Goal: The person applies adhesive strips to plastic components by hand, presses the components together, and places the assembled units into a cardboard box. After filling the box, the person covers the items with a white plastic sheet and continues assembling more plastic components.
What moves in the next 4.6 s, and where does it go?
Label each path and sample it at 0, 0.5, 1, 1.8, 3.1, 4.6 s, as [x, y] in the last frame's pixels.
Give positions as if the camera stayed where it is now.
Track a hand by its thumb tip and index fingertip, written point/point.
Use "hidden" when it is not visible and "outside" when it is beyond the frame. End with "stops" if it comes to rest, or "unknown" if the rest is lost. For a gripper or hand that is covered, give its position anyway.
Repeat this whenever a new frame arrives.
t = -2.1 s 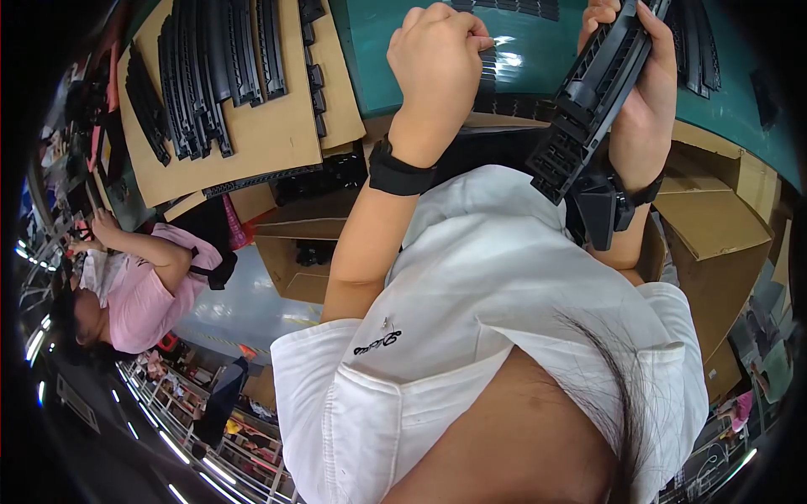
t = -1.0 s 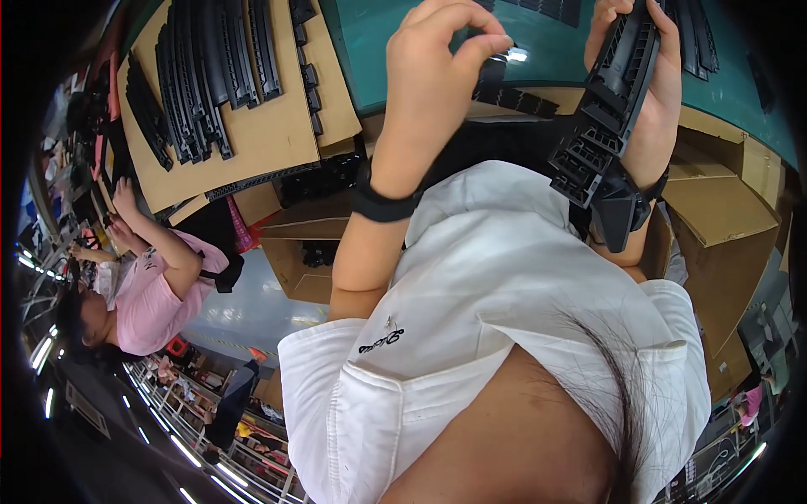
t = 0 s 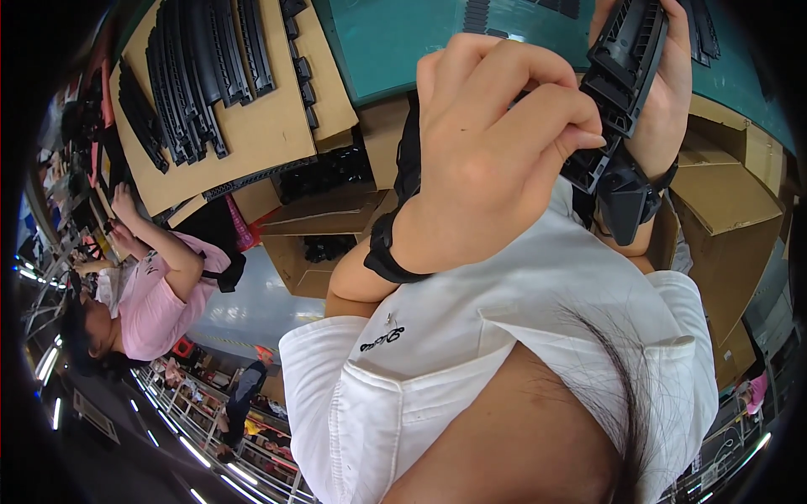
bunch of black ribbed plastic parts: [619, 84] [619, 85] [618, 84] [621, 82] [606, 59] [623, 76]
left hand: [577, 145]/[579, 131] [551, 150]/[580, 127] [549, 152]/[580, 127] [567, 103]/[554, 29] [496, 33]/[492, 30] [582, 108]/[584, 102]

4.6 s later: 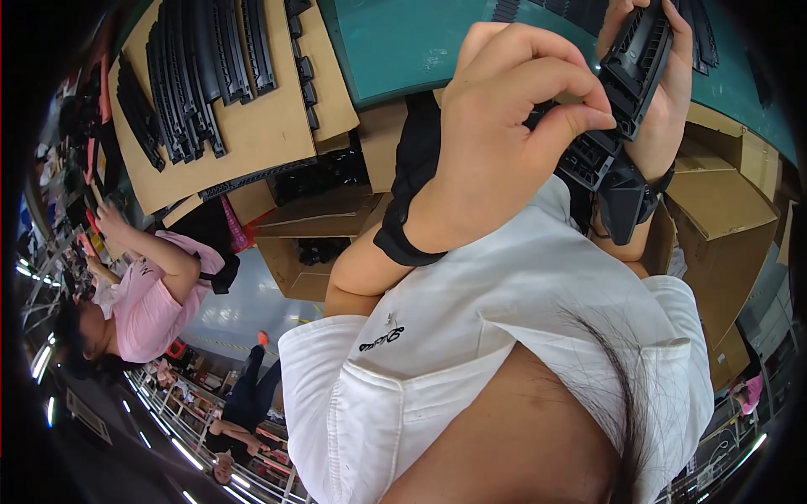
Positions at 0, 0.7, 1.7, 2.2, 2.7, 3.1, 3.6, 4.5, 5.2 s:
bunch of black ribbed plastic parts: [625, 86] [633, 84] [625, 90] [641, 81] [625, 71] [644, 71] [640, 56] [625, 61] [624, 62]
left hand: [586, 116]/[588, 110] [602, 128]/[604, 121] [596, 145]/[569, 53] [538, 67]/[537, 35] [519, 47]/[518, 45] [540, 36]/[531, 33] [551, 102]/[566, 89] [551, 123]/[582, 114] [531, 118]/[567, 117]
right hand: [667, 32]/outside [631, 43]/outside unknown

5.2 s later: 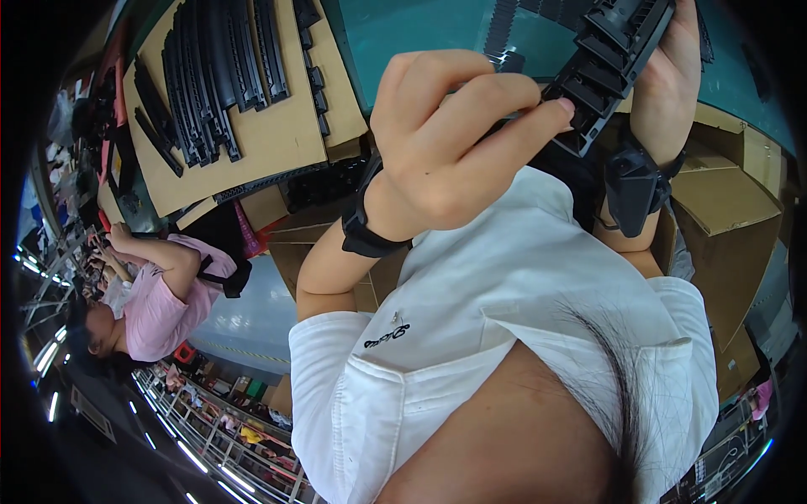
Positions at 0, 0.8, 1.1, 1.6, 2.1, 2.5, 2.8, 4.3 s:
bunch of black ribbed plastic parts: [614, 60] [613, 81] [630, 64] [637, 66] [644, 75] [653, 76] stops
left hand: [525, 118]/[556, 113] [581, 154]/[566, 68] [554, 90]/[550, 47] [509, 58]/[508, 55] [511, 40]/[504, 36] [566, 49]/[569, 38] [576, 67]/[582, 54] [593, 128]/[624, 108]

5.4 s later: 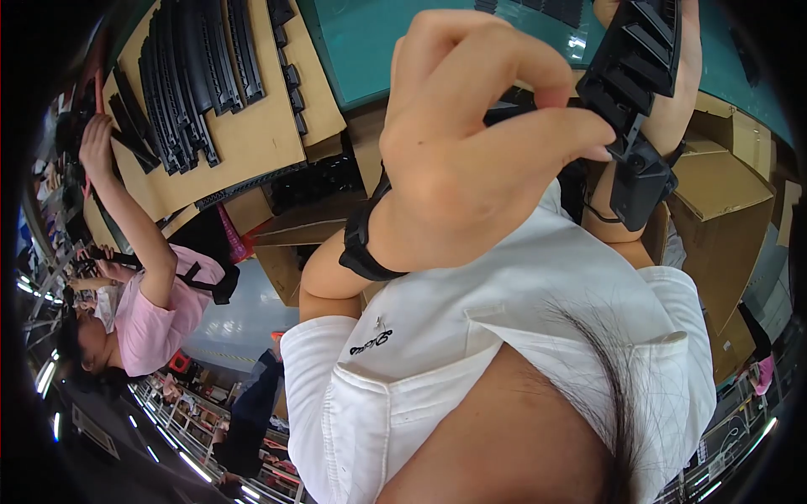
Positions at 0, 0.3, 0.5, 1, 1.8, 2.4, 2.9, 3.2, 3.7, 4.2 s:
bunch of black ribbed plastic parts: [630, 66] [630, 56] [627, 45] [602, 20] [152, 60] hidden hidden hidden hidden hidden
left hand: [566, 140]/[617, 127] [543, 148]/[583, 121] [559, 121]/[546, 43] [578, 118]/[540, 13] [182, 84]/[166, 83] [181, 74]/[153, 69] [425, 36]/outside [491, 44]/outside outside outside

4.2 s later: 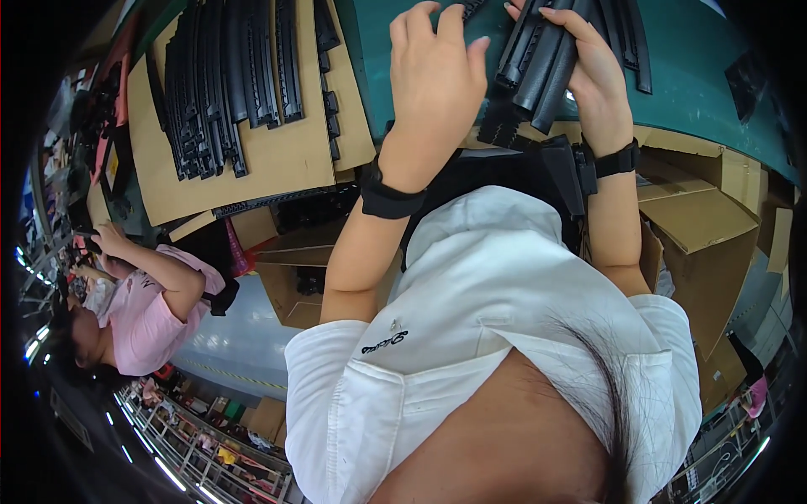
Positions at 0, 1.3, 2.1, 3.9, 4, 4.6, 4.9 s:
bunch of long black plastic parts: [545, 53] [540, 89] [578, 74] [603, 142] [608, 139] [613, 142] [614, 141]
single long black plastic part: [469, 10] [415, 38] stops
left hand: [480, 37]/[470, 5] [535, 110]/[543, 78] [538, 115]/[491, 61] [562, 119]/[579, 175] [576, 142]/[565, 156] [526, 122]/[523, 103] [511, 108]/[516, 98]
right hand: [542, 11]/outside [550, 4]/outside outside [649, 46]/[644, 65] [660, 51]/[654, 67] [656, 47]/[653, 70] [651, 42]/[649, 65]

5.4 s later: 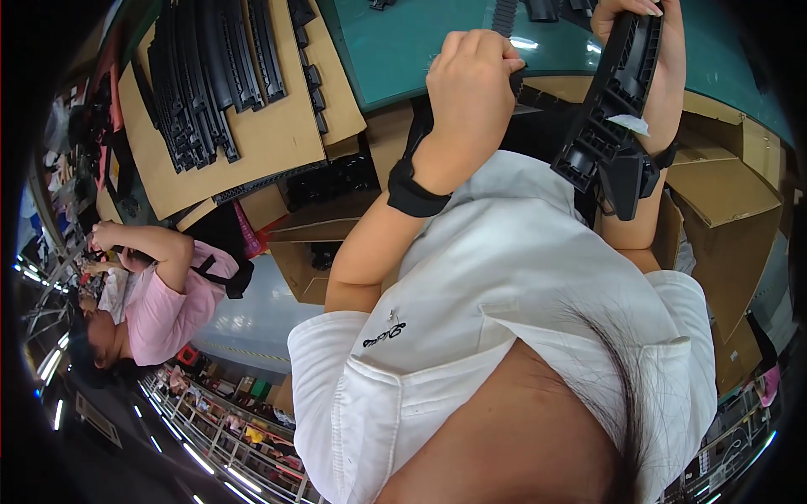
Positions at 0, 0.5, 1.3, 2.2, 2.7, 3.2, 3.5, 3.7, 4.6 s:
bunch of long black plastic parts: [613, 88] [622, 86] [618, 94] [605, 103] [609, 104] [642, 91] [635, 90] [634, 93] [641, 90]
left hand: [509, 58]/[504, 56] [539, 91]/[537, 38] [572, 93]/[559, 43] [588, 100]/[587, 79] [600, 106]/[579, 48] [519, 68]/[518, 61] [517, 61]/[517, 60] [517, 59]/[513, 59] [567, 87]/[578, 73]

